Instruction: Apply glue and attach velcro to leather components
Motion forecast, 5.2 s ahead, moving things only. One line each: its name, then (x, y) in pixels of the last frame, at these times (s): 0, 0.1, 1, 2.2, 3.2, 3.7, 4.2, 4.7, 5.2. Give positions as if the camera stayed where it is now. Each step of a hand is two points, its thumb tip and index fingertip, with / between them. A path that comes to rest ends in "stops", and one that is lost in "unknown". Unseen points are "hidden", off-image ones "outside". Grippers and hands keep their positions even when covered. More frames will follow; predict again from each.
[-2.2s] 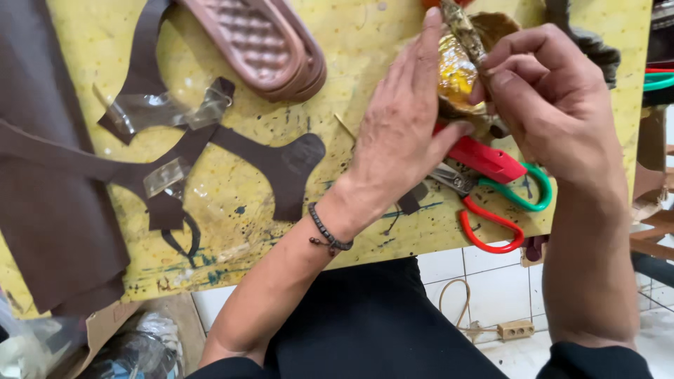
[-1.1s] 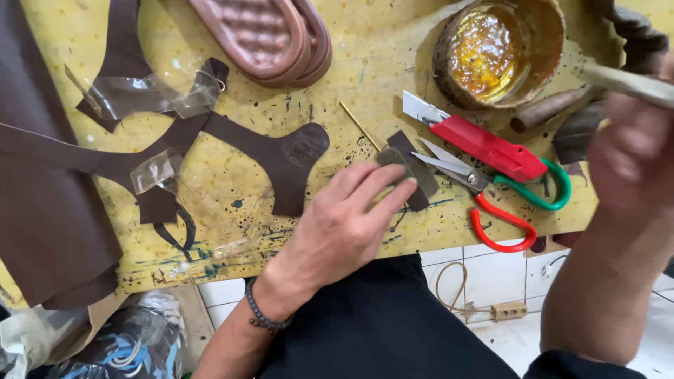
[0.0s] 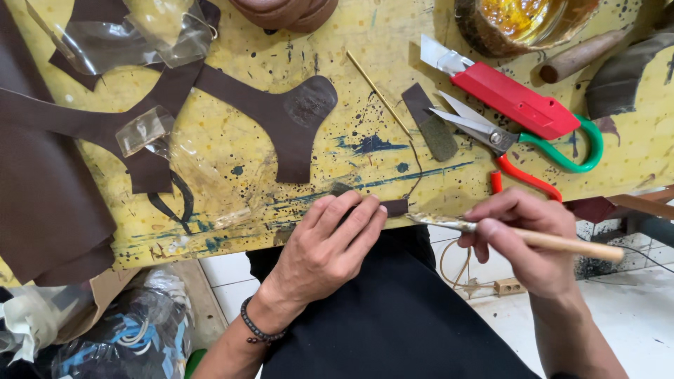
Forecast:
wooden-handled glue brush: (518, 236) (504, 241) (502, 228) (636, 25) (604, 99) (536, 221) (518, 229) (515, 229) (523, 227)
brown leather strap with velcro: (377, 204) (377, 205) (373, 202) (387, 76) (363, 84) stops
brown leather strap with velcro: (430, 122) (430, 122) (430, 122) (430, 122) (406, 183) (384, 196) stops
left hand: (373, 222)/(381, 213) (373, 220)/(381, 212) (375, 218)/(377, 211) (380, 73)/(386, 71) (383, 195)/(395, 182) (362, 198)/(378, 189) (362, 199)/(379, 185) stops
right hand: (483, 220)/(472, 214) (468, 224)/(460, 220) (463, 211)/(463, 218) outside/(599, 11) (642, 88)/(607, 90) (495, 201)/(486, 200) (475, 206)/(472, 211) (472, 205)/(468, 208) (474, 204)/(473, 212)

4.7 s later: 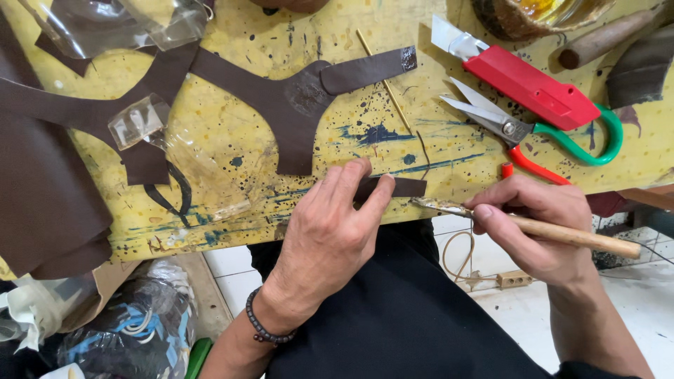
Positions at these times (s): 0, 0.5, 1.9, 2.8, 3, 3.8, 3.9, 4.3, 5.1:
wooden-handled glue brush: (527, 225) (535, 224) (580, 172) (493, 215) (492, 218) (495, 231) (537, 222) outside (667, 110)
brown leather strap with velcro: (369, 69) (369, 69) (369, 69) (369, 69) (369, 69) (369, 69) (369, 69) (381, 65) (373, 84)
brown leather strap with velcro: (390, 188) (391, 188) (356, 152) (358, 151) (357, 150) (359, 150) (361, 151) (374, 153) (374, 153)
left hand: (364, 190)/(384, 177) (365, 191)/(385, 177) (337, 157)/(348, 150) (327, 158)/(347, 151) (328, 157)/(346, 150) (333, 157)/(351, 148) (339, 160)/(356, 144) (371, 76)/(378, 43) (360, 84)/(362, 82)
right hand: (481, 200)/(477, 203) (483, 198)/(481, 206) (545, 151)/(528, 138) (452, 186)/(449, 187) (448, 190)/(445, 190) (460, 199)/(456, 199) (494, 194)/(486, 183) outside outside/(665, 90)

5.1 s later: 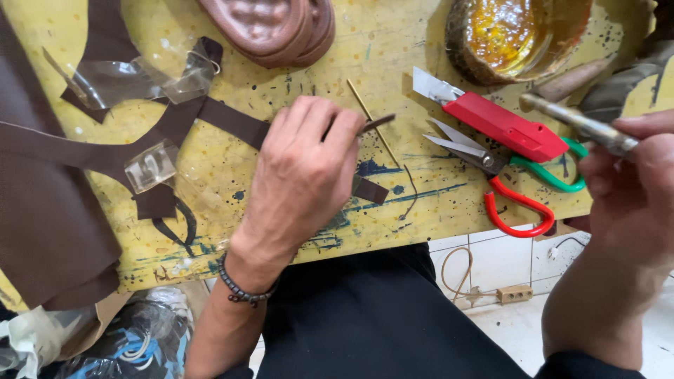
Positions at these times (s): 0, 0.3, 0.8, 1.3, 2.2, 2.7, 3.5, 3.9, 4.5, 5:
wooden-handled glue brush: (627, 145) (592, 202) (550, 219) (508, 218) (490, 202) (481, 215) (538, 92) stops
brown leather strap with velcro: (363, 127) (383, 151) (443, 110) (376, 146) (377, 144) (376, 147) (363, 140) stops
tan stitched leather strip: hidden hidden hidden hidden hidden hidden hidden outside (409, 176) (390, 202)
left hand: (351, 130)/(353, 128) (369, 153)/(372, 154) (418, 115)/(427, 115) (365, 129)/(364, 138) (361, 126)/(361, 133) (343, 132)/(359, 135) (318, 204)/(330, 192) (323, 209)/(334, 196) (352, 183)/(364, 174) (341, 238)/(342, 247)
right hand: (653, 147)/(623, 128) (606, 182)/(582, 160) (564, 215)/(524, 183) (473, 194)/(471, 178) (444, 179)/(442, 174) (447, 184)/(445, 179) unknown

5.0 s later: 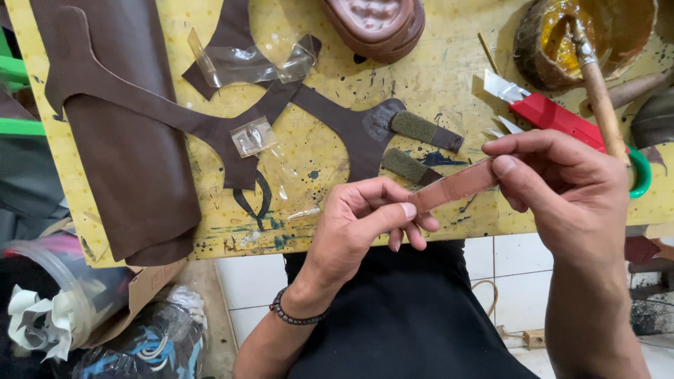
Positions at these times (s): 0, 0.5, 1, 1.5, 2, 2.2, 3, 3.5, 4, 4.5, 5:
wooden-handled glue brush: (598, 93) (598, 93) (598, 93) (598, 93) (598, 93) (598, 93) (598, 93) (598, 93) (601, 95) outside outside
brown leather strap with velcro: (427, 131) (427, 131) (427, 131) (427, 131) (427, 131) (427, 131) (427, 160) (366, 152) (403, 205) (468, 164) (437, 175)
tan stitched leather strip: (453, 186) (437, 216) (428, 215) (453, 217) (457, 59) (470, 58) stops
left hand: (414, 208)/(416, 216) (420, 259)/(416, 264) (419, 248)/(423, 249) (430, 256)/(424, 259) (385, 214)/(382, 210) (389, 209)/(387, 197) (417, 162)/(425, 168) (374, 163)/(362, 158) (394, 192)/(416, 188) (482, 173)/(477, 155) (453, 182)/(477, 154)
right hand: (493, 160)/(489, 147) (461, 170)/(458, 162) (461, 177)/(458, 169) (489, 197)/(491, 179) (498, 54)/(512, 18) (516, 121)/(522, 103) (538, 191)/(538, 182) (489, 176)/(487, 165) (572, 141)/(639, 114) outside outside

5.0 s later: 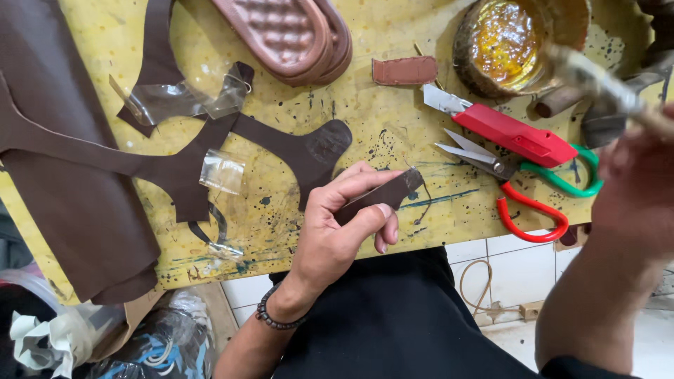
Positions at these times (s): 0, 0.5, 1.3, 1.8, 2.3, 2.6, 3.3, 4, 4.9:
wooden-handled glue brush: (637, 111) (564, 240) (526, 165) (482, 179) (581, 187) (585, 202) (566, 230) (655, 97) (570, 206)
brown leather strap with velcro: (379, 197) (382, 213) (383, 231) (400, 239) hidden hidden hidden outside outside
brown leather strap with velcro: (367, 189) (367, 189) (367, 189) (367, 189) (367, 189) (367, 189) (372, 217) (380, 215) (389, 220)
left hand: (389, 209)/(408, 179) (387, 225)/(411, 196) (389, 239)/(415, 207) (409, 243)/(422, 215) outside/(377, 10) (397, 63)/(412, 46) (385, 238)/(385, 239) (383, 229)/(380, 211) (410, 232)/(414, 200)
right hand: (669, 145)/(647, 125) (535, 241)/(535, 219) (455, 181)/(452, 188) (429, 195)/(450, 199) (501, 177)/(513, 185) (513, 183)/(524, 190) (526, 200)/(513, 199) outside/(648, 85) (578, 215)/(536, 198)

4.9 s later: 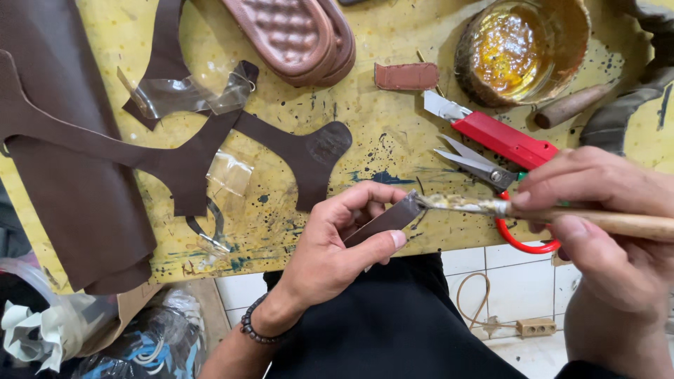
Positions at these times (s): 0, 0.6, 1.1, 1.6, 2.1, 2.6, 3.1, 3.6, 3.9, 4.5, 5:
wooden-handled glue brush: (563, 215) (557, 227) (613, 158) (532, 146) (613, 114) (614, 148) (625, 116) (649, 150) (642, 177) (668, 158) (652, 107)
brown leather strap with velcro: (353, 2) (353, 2) (353, 2) (353, 2) (353, 2) (353, 2) outside (444, 111) (432, 152) (387, 149) (412, 115)
brown leather strap with velcro: (383, 221) (385, 232) (359, 193) (440, 204) (395, 102) outside outside outside stops
left hand: (403, 233)/(409, 202) (400, 246)/(409, 216) (384, 212)/(360, 175) (449, 230)/(453, 195) (397, 130)/(392, 86) outside outside (448, 114)/(467, 97) (437, 152)/(464, 141) (404, 143)/(390, 133) (390, 124)/(400, 115)
right hand: (570, 223)/(530, 205) (566, 225)/(527, 213) (668, 177)/(618, 147) (476, 185)/(520, 135) (576, 155)/(607, 88) (617, 161)/(606, 128) (591, 98)/(584, 91) (670, 170)/(653, 125) (653, 189)/(637, 148) (671, 159)/(662, 153) (653, 111)/(643, 97)

